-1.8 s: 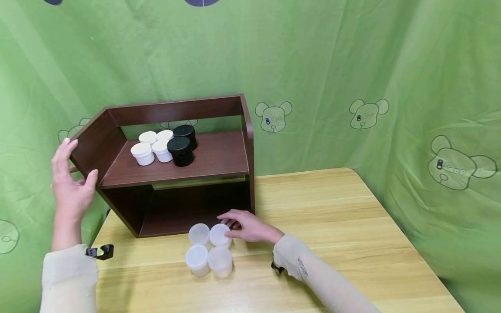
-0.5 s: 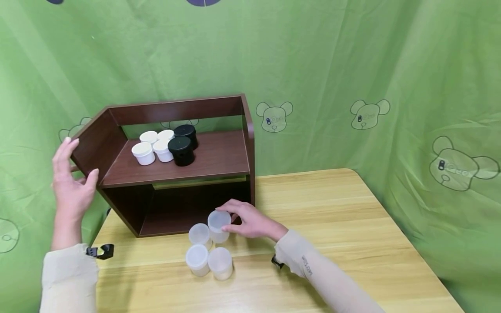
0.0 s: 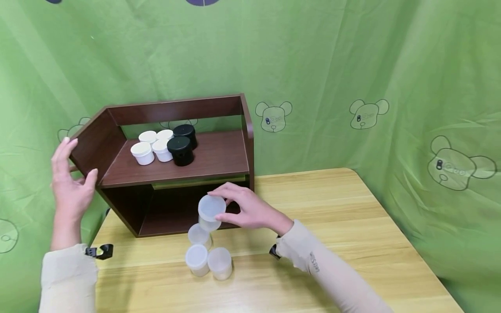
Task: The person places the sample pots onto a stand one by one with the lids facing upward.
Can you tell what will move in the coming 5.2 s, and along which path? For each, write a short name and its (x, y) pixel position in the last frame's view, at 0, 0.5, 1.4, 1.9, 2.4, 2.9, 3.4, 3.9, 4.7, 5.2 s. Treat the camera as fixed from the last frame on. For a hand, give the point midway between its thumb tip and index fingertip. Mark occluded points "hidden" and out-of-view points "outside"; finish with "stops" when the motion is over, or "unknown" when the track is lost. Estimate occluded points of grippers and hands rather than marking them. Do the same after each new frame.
translucent plastic sample pot: (211, 212) (202, 181) (203, 142) (207, 135) stops
right hand: (226, 206) (217, 175) (215, 135) (219, 126) (219, 123) (218, 123) (218, 123) (219, 123) (215, 129) (207, 172)

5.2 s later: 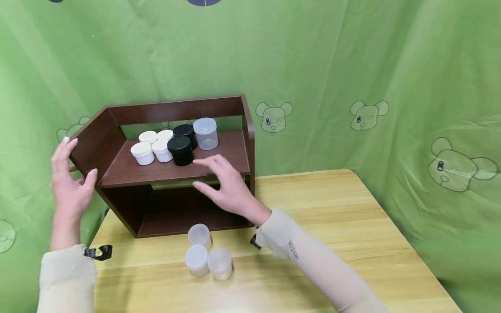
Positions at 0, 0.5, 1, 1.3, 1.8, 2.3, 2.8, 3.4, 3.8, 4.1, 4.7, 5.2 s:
translucent plastic sample pot: (220, 263) (220, 263) (220, 263) (220, 263) (219, 264) (219, 261) (219, 254) (220, 232) (218, 223) (215, 213) (212, 188) (207, 164)
right hand: (208, 172) (221, 219) (229, 249) (229, 256) (230, 260) (229, 257) (229, 249) (230, 228) (228, 219) (226, 210) (223, 184) (218, 160)

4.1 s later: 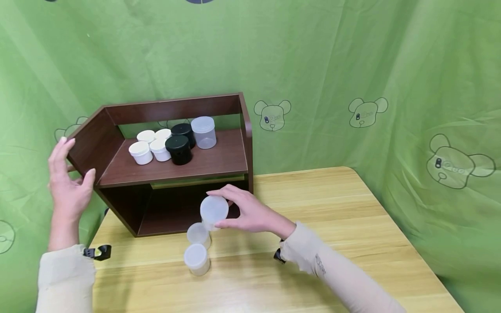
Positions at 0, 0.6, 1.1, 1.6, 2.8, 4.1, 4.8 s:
translucent plastic sample pot: (214, 212) (210, 187) (205, 163) (203, 148) stops
right hand: (224, 209) (221, 183) (215, 159) (213, 144) (211, 135) (215, 139) (251, 125)

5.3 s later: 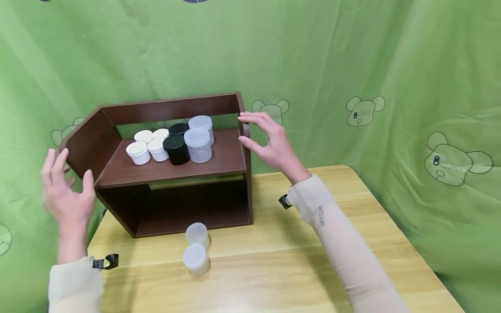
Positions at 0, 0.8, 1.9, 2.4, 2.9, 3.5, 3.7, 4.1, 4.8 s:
translucent plastic sample pot: (196, 260) (196, 260) (196, 260) (196, 262) (200, 262) (203, 239) (205, 229) (208, 209) (215, 169)
left hand: (93, 160) (194, 217) (213, 257) (213, 258) (216, 257) (221, 238) (224, 227) (226, 206) (232, 166)

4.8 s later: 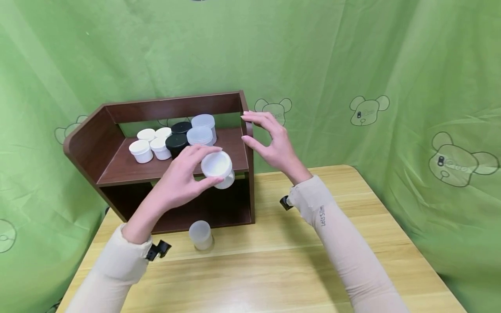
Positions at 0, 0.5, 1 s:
translucent plastic sample pot: (218, 169) (224, 141) (227, 119)
left hand: (235, 166) (240, 136) (244, 113)

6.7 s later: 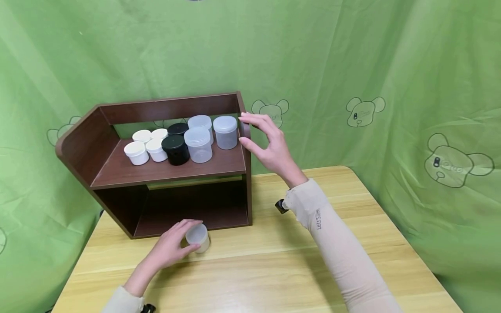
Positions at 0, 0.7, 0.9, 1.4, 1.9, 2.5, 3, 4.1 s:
translucent plastic sample pot: (198, 238) (198, 238) (198, 235) (197, 219) (201, 200) (204, 175) (214, 155) (225, 142)
left hand: (214, 232) (216, 232) (217, 230) (216, 214) (218, 195) (220, 170) (230, 149) (243, 135)

